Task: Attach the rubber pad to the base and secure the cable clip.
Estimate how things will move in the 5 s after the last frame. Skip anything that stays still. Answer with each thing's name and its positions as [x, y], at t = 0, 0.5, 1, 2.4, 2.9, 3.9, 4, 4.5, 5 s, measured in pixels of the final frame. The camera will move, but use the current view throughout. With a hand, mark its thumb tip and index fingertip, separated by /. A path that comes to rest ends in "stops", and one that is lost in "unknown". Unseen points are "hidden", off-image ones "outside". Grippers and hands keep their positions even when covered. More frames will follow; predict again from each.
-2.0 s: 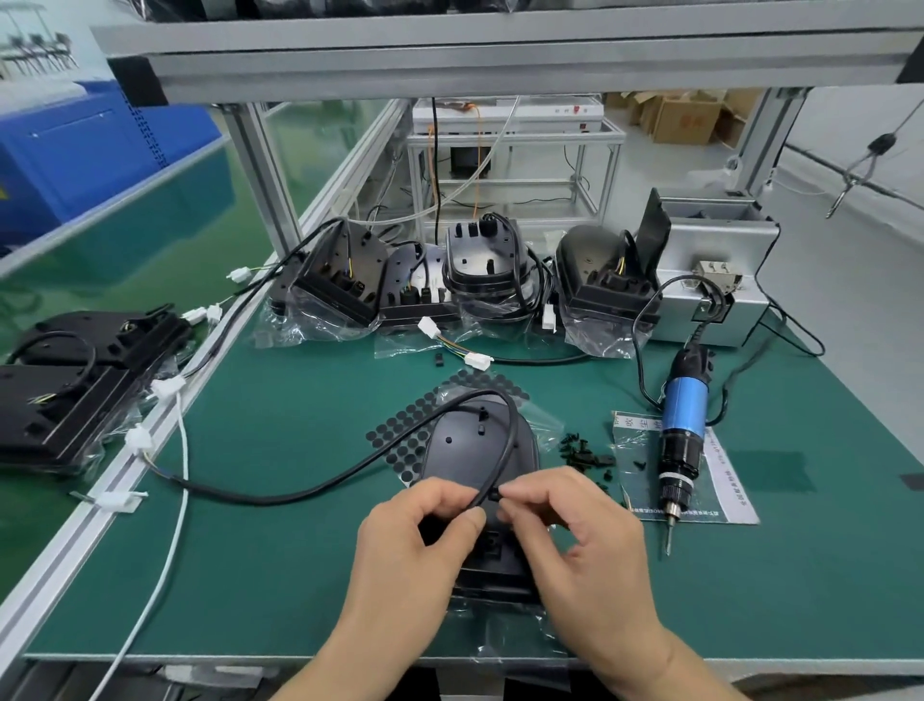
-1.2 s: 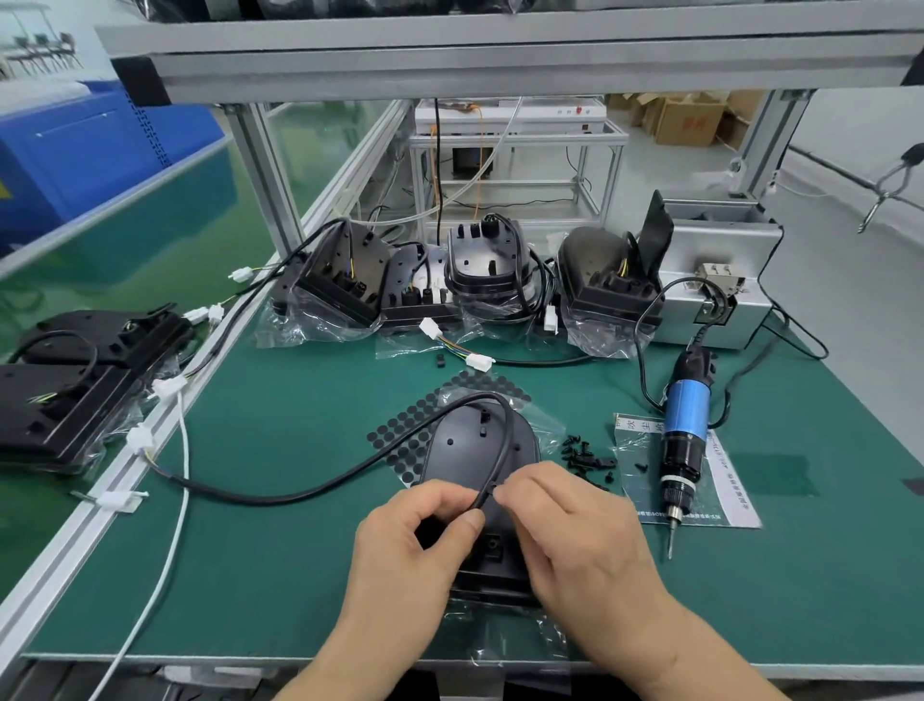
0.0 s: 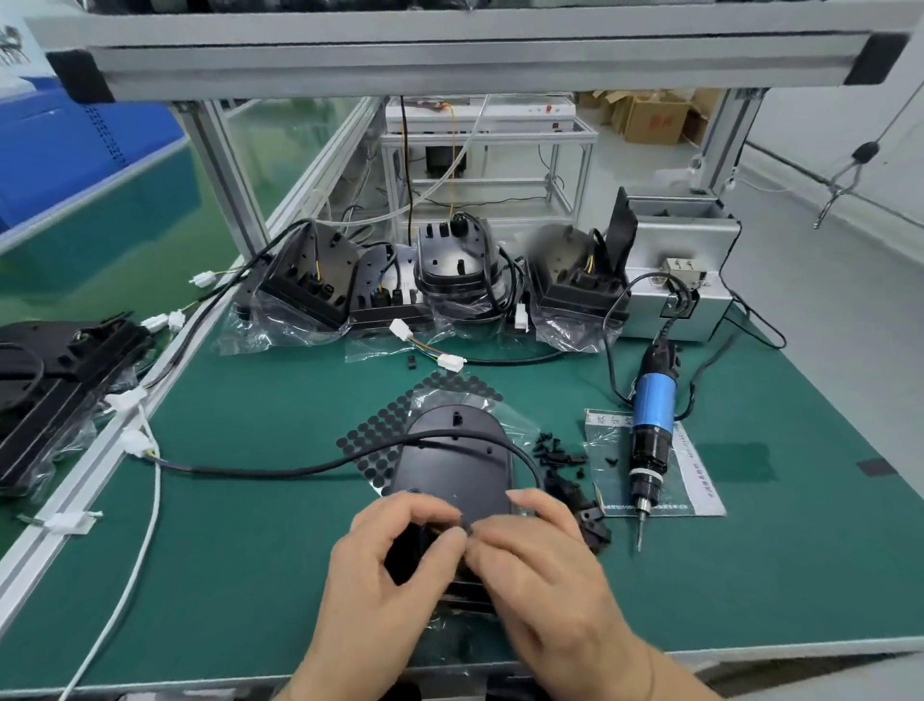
left hand: [460, 538]/[461, 514] [473, 528]/[472, 533] [456, 536]/[464, 530] [451, 531]/[458, 524] [463, 602]/[455, 537] [442, 552]/[450, 537] [440, 544]/[442, 533] [458, 546]/[458, 540] [442, 556]/[458, 541]
right hand: [489, 544]/[470, 540] [623, 447]/[601, 441] [614, 439]/[597, 445] [468, 529]/[470, 523] [471, 533]/[474, 536] [456, 533]/[462, 543] [457, 531]/[463, 539] [453, 531]/[464, 527] [469, 510]/[486, 508]

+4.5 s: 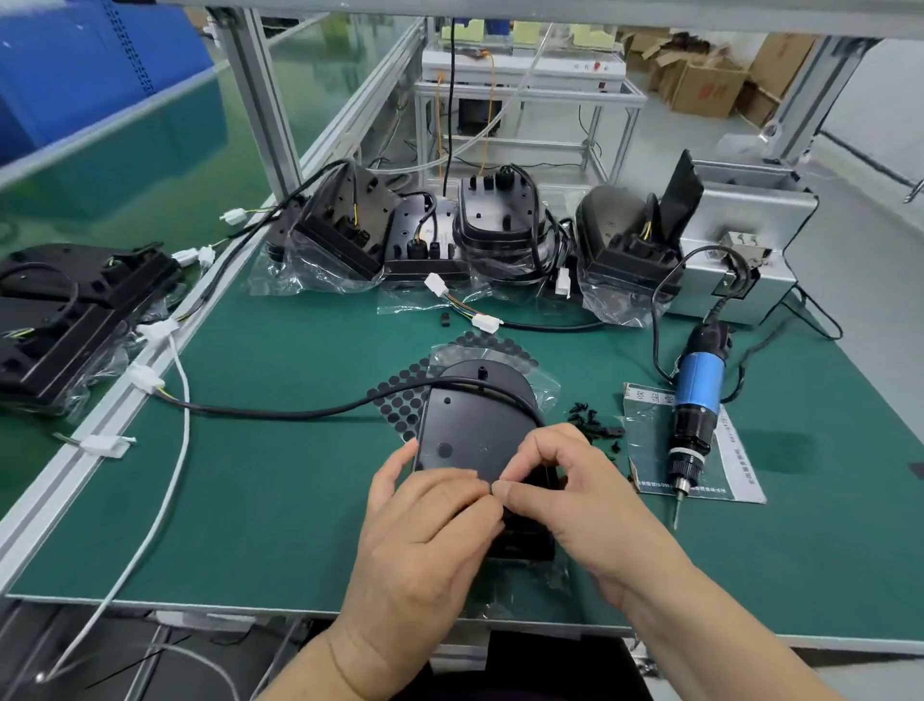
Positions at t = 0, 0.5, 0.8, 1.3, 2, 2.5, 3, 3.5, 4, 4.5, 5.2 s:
blue and black electric screwdriver: [699, 386] [699, 386] [700, 385] [750, 353] [637, 370] [647, 313] [652, 319] [647, 321] [627, 322] [605, 326] [600, 323]
left hand: [493, 506]/[494, 500] [471, 515]/[491, 502] [478, 510]/[491, 501] [479, 511]/[492, 502] [476, 514]/[492, 503] [480, 512]/[496, 501] [479, 508]/[491, 502] [478, 506]/[492, 502] [478, 507]/[492, 501] [477, 510]/[494, 501] [467, 515]/[490, 504]
right hand: [488, 491]/[502, 489] [508, 472]/[526, 471] [658, 396]/[729, 387] [740, 362]/[721, 364] [631, 334]/[589, 330] [585, 301]/[588, 270] [557, 313]/[576, 276] [557, 309]/[576, 275] [534, 318]/[556, 279] [501, 329]/[539, 299] [504, 332]/[527, 297]

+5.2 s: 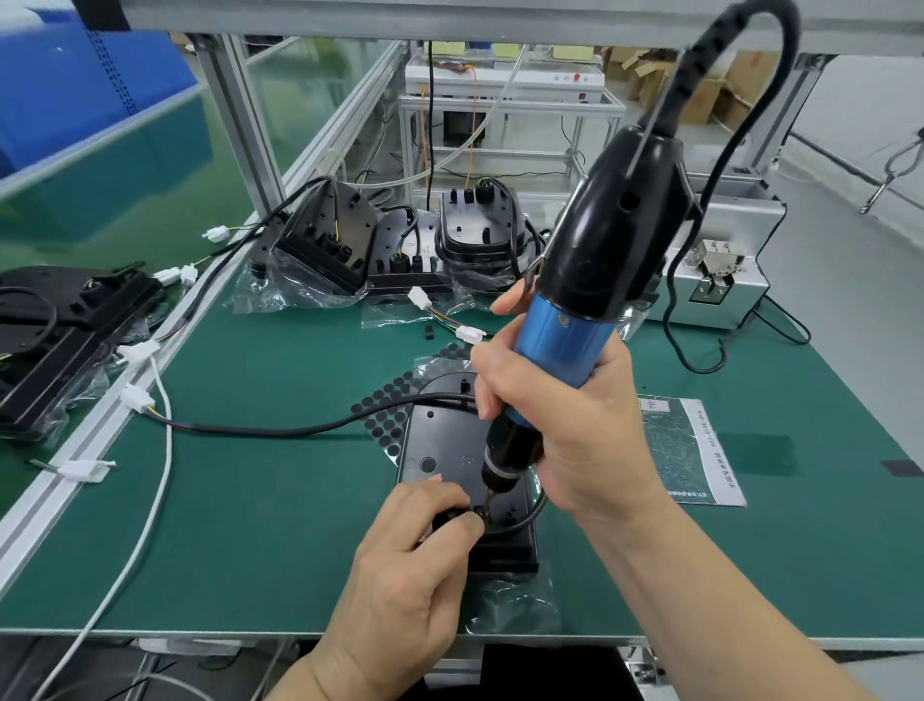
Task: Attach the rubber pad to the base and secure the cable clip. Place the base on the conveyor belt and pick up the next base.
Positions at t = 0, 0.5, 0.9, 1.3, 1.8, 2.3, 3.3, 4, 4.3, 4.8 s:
black plastic base with cable: [463, 468] [465, 469] [466, 469] [468, 470] [471, 470] [454, 475] outside outside outside outside
black plastic base with cable: [328, 234] [328, 234] [328, 234] [328, 234] [328, 234] [328, 234] [328, 234] [310, 234] [285, 232] [330, 373]
blue and black electric screwdriver: [563, 340] [564, 349] [646, 283] [672, 377] [677, 403] stops
left hand: [451, 529]/[472, 517] [452, 529]/[474, 520] [450, 527]/[474, 513] [477, 538]/[476, 515] [440, 503]/[415, 447] [391, 366]/[368, 380] outside outside [59, 283]/[56, 262] [242, 223]/[282, 273]
right hand: [474, 349]/[496, 313] [477, 367]/[505, 347] [544, 269]/[576, 240] [654, 374]/[686, 348] [656, 396]/[657, 339] [493, 426]/[525, 382] [322, 284]/[323, 253] [320, 241]/[349, 255] [304, 238]/[323, 244] [300, 421]/[340, 395]

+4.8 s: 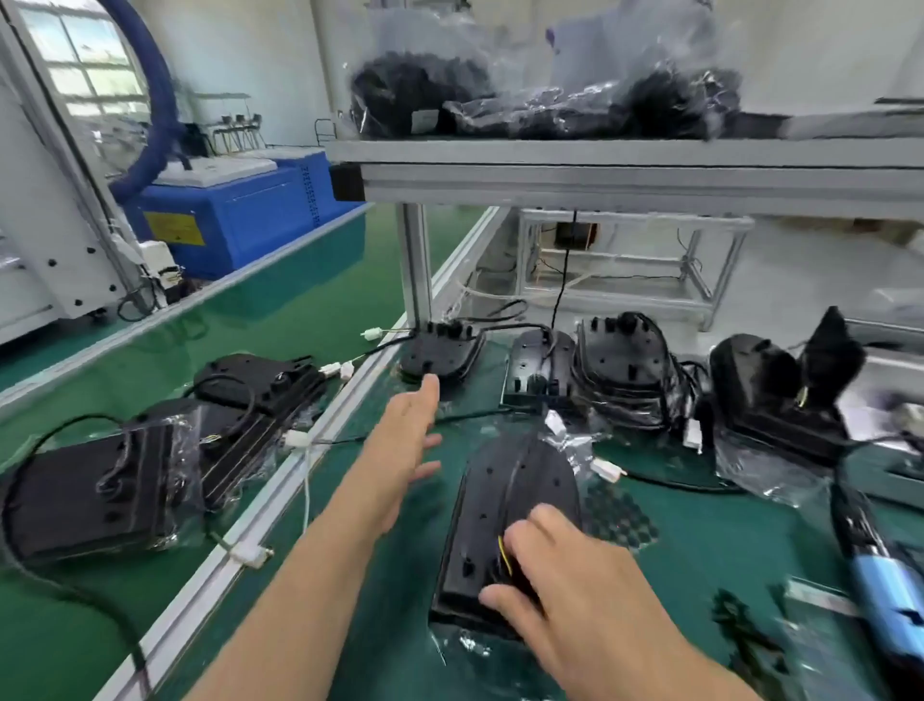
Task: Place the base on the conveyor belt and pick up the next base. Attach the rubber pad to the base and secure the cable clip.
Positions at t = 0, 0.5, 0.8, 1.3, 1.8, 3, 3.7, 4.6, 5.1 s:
black plastic base with cable: [508, 535] [584, 665] [579, 665] stops
sheet of round black rubber pads: [606, 513] [606, 513] [606, 513] [598, 519] [601, 510] [606, 528] [600, 525] [528, 566] [577, 527]
left hand: [434, 364]/[445, 398] [536, 578]/[535, 590] [472, 499]/[470, 505] [618, 504]/[585, 482] [614, 479]/[615, 488] [631, 494]/[644, 505] [630, 497]/[642, 513] [575, 532]/[606, 542] [493, 661]/[483, 662]
right hand: [467, 574]/[503, 549] outside [652, 490]/[645, 484] [613, 524]/[645, 505] [645, 500]/[647, 473] [656, 511]/[652, 506] [659, 510]/[654, 505] [628, 572]/[638, 580] [550, 619]/[569, 633]

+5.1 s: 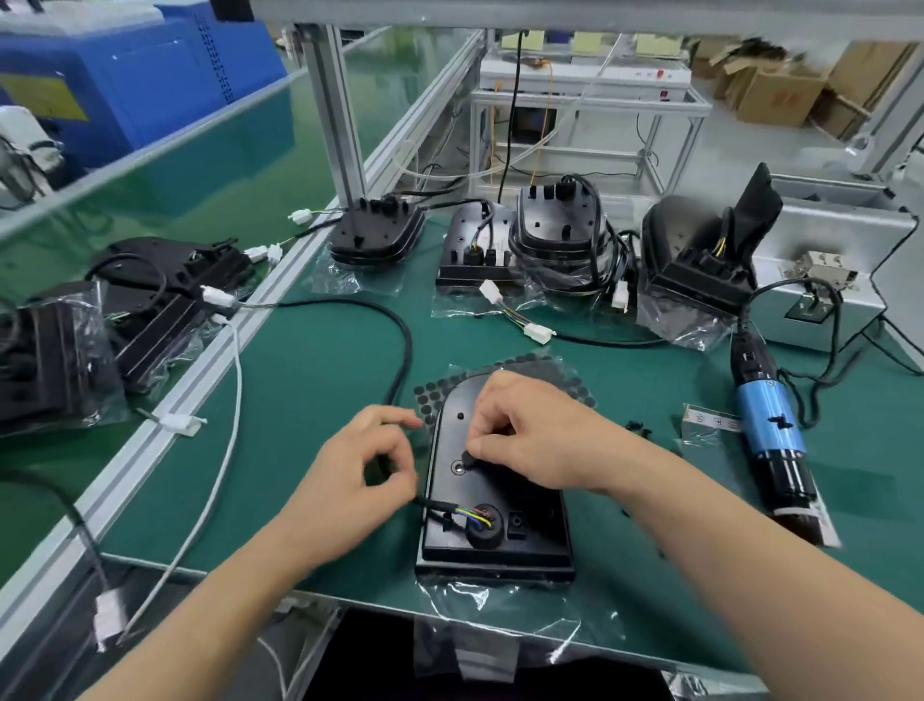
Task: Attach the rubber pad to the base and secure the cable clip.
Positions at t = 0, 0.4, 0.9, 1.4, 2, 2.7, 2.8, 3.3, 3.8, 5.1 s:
black plastic base with cable: [494, 484] [497, 487] [496, 485] [495, 484] [495, 484] [496, 482] [495, 482] [495, 481] [502, 498] [503, 467]
left hand: [418, 477]/[410, 481] [428, 474]/[424, 476] [426, 472]/[423, 476] [454, 463]/[422, 477] [453, 464]/[413, 474] [438, 471]/[418, 480] [446, 472]/[421, 480] [437, 429]/[417, 458] [484, 387]/[501, 400] [494, 506]/[528, 507]
right hand: [470, 442]/[489, 453] [453, 446]/[464, 458] [453, 450]/[465, 460] [452, 447]/[459, 459] [468, 435]/[469, 448] [462, 443]/[467, 441] [447, 450]/[464, 443] [483, 433]/[476, 428] [507, 437]/[508, 434] [653, 443]/[658, 444]

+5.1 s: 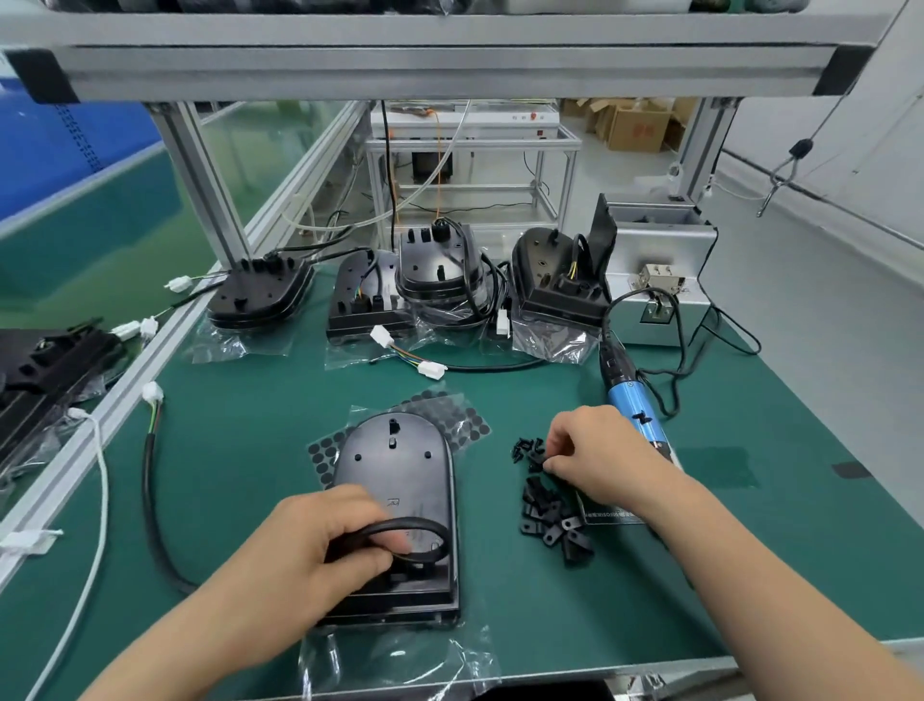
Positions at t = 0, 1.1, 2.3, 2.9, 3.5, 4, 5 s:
small black cable clip: [546, 465] [436, 525] [418, 534] [412, 539] [426, 551] [437, 560] [435, 566]
left hand: [386, 556]/[413, 550] [405, 537]/[411, 524] [402, 534]/[411, 528] [402, 544]/[411, 540] [415, 557]/[436, 529] [412, 560]/[423, 552] [399, 564]/[407, 554]
right hand: [544, 457]/[548, 457] [456, 524]/[441, 517] [439, 530]/[428, 527] [424, 533]/[438, 493] [410, 559]/[427, 543] [567, 447]/[561, 452] [556, 447]/[542, 449]

